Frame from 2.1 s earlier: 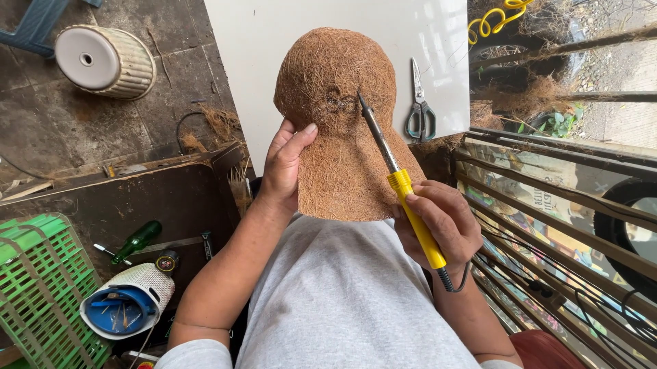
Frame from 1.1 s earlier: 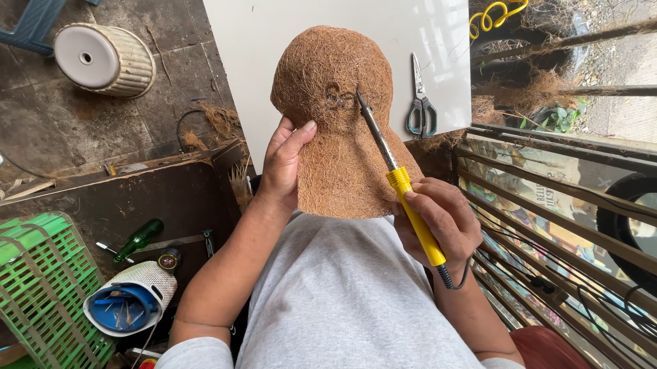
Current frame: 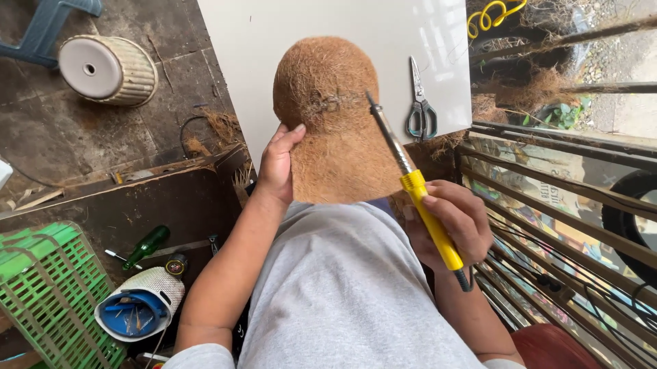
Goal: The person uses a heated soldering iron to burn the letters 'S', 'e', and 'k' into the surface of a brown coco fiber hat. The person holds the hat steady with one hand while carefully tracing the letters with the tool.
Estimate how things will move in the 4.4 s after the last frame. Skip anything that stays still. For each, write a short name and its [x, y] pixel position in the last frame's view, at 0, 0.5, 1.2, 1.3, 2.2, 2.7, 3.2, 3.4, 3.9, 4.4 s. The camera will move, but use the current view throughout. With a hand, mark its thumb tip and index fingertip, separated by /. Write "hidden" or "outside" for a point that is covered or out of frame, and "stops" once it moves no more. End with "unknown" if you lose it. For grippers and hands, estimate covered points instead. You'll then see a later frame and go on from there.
brown coco fiber hat: [335, 123] [319, 112] [296, 95] [297, 94] [291, 94] [292, 94] [293, 94] [293, 94] [291, 94] [277, 83]
yellow-handled soldering iron: [416, 188] [365, 162] [336, 153] [339, 155] [329, 155] [329, 155] [330, 153] [330, 153] [328, 152] [333, 156]
left hand: [288, 138]/[288, 126] [298, 119]/[295, 108] [267, 101]/[268, 87] [268, 100]/[269, 89] [258, 101]/[263, 81] [259, 100]/[264, 82] [261, 100]/[265, 79] [261, 100]/[265, 79] [260, 99]/[265, 78] [259, 83]/[258, 71]
right hand: [410, 204]/[424, 203] [360, 179]/[365, 170] [330, 166]/[342, 163] [332, 170]/[344, 166] [323, 169]/[333, 164] [324, 169]/[334, 165] [325, 167]/[333, 162] [325, 166]/[332, 163] [325, 166]/[331, 160] [332, 180]/[329, 171]

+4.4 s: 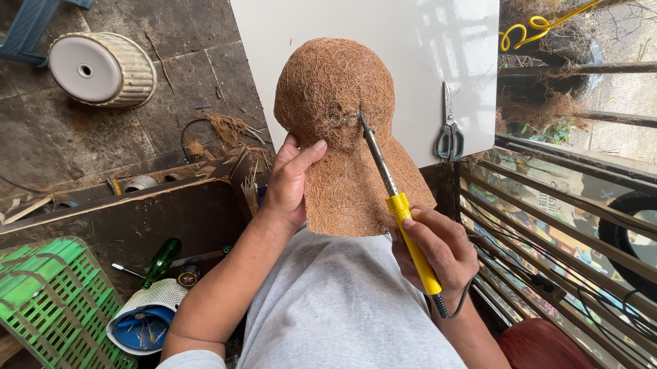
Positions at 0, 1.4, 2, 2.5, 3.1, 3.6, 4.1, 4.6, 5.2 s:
yellow-handled soldering iron: [400, 210] [402, 211] [404, 212] [404, 213] [405, 213] [411, 217] stops
right hand: [397, 231]/[402, 228] [397, 228]/[402, 229] [397, 227]/[404, 228] [398, 228]/[405, 228] [399, 228]/[406, 229] [402, 235]/[414, 232] [408, 239]/[419, 233] [408, 242]/[421, 233] [408, 237]/[420, 226]

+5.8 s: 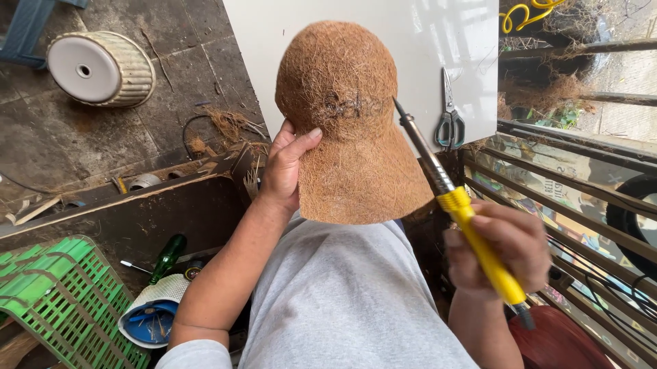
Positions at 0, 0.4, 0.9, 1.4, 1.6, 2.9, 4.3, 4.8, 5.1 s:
brown coco fiber hat: [347, 125] [346, 142] [342, 158] [339, 182] stops
yellow-handled soldering iron: [458, 206] [496, 175] [488, 156] [474, 163] [470, 174] [461, 179] stops
left hand: [317, 134]/[312, 106] [313, 145]/[319, 112] [307, 152]/[313, 139] [312, 175]/[318, 153] [309, 178]/[311, 159] [311, 178]/[317, 151] stops
right hand: [456, 231]/[481, 225] [505, 203]/[526, 188] [516, 171]/[511, 158] [488, 163]/[492, 157] [478, 177]/[483, 168] [463, 182]/[470, 173] stops

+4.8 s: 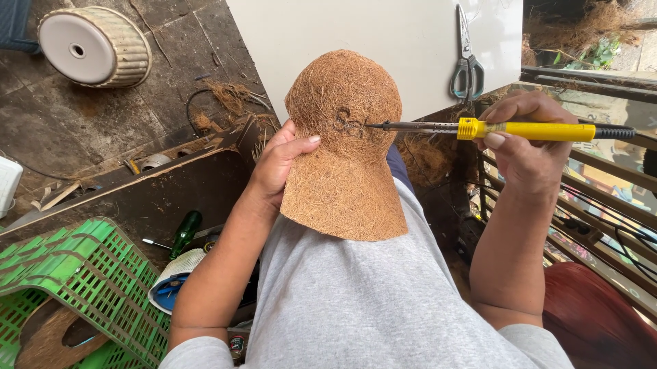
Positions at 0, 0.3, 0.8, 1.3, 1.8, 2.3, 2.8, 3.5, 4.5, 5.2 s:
brown coco fiber hat: [343, 148] [342, 147] [341, 147] [340, 138] [340, 129] [341, 131] [338, 132] [338, 132] [334, 113] [331, 105]
yellow-handled soldering iron: [485, 129] [483, 129] [483, 131] [497, 132] [478, 125] [476, 126] [478, 127] [477, 127] [472, 131] [443, 130]
left hand: [317, 142]/[322, 112] [318, 141]/[321, 112] [316, 142]/[320, 113] [310, 138]/[312, 114] [304, 131]/[302, 111] [305, 134]/[293, 129] [306, 134]/[299, 122] [307, 133]/[302, 115] [298, 123]/[295, 107] [311, 112]/[304, 105]
right hand: [485, 132]/[495, 121] [484, 133]/[493, 121] [484, 134]/[494, 121] [507, 135]/[514, 124] [485, 130]/[496, 117] [482, 130]/[493, 118] [482, 130]/[493, 117] [481, 130]/[492, 120] [487, 139]/[503, 132] [445, 146]/[461, 130]

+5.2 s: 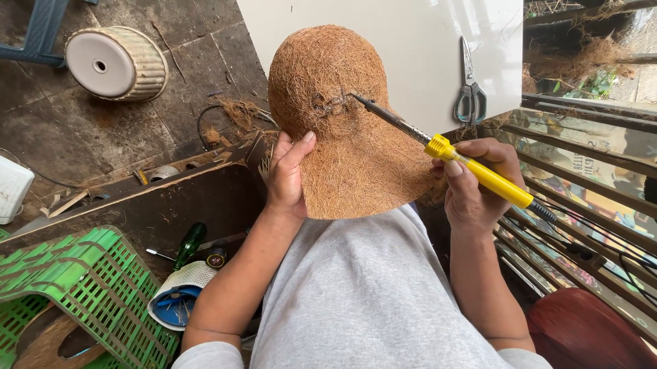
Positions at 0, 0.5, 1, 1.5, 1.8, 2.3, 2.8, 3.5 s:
yellow-handled soldering iron: [448, 152] [446, 152] [442, 153] [436, 156] [436, 155] [434, 155] [432, 158] [430, 159]
left hand: [324, 131]/[317, 124] [324, 130]/[317, 114] [317, 131]/[311, 117] [322, 127]/[312, 123] [325, 123]/[314, 117] [319, 122]/[311, 129] [324, 121]/[315, 112] [305, 135]/[300, 108]
right hand: [450, 167]/[465, 152] [450, 166]/[465, 152] [445, 167]/[460, 153] [437, 169]/[454, 157] [434, 170]/[452, 157] [430, 168]/[449, 157] [436, 168]/[455, 159] [433, 168]/[447, 161]

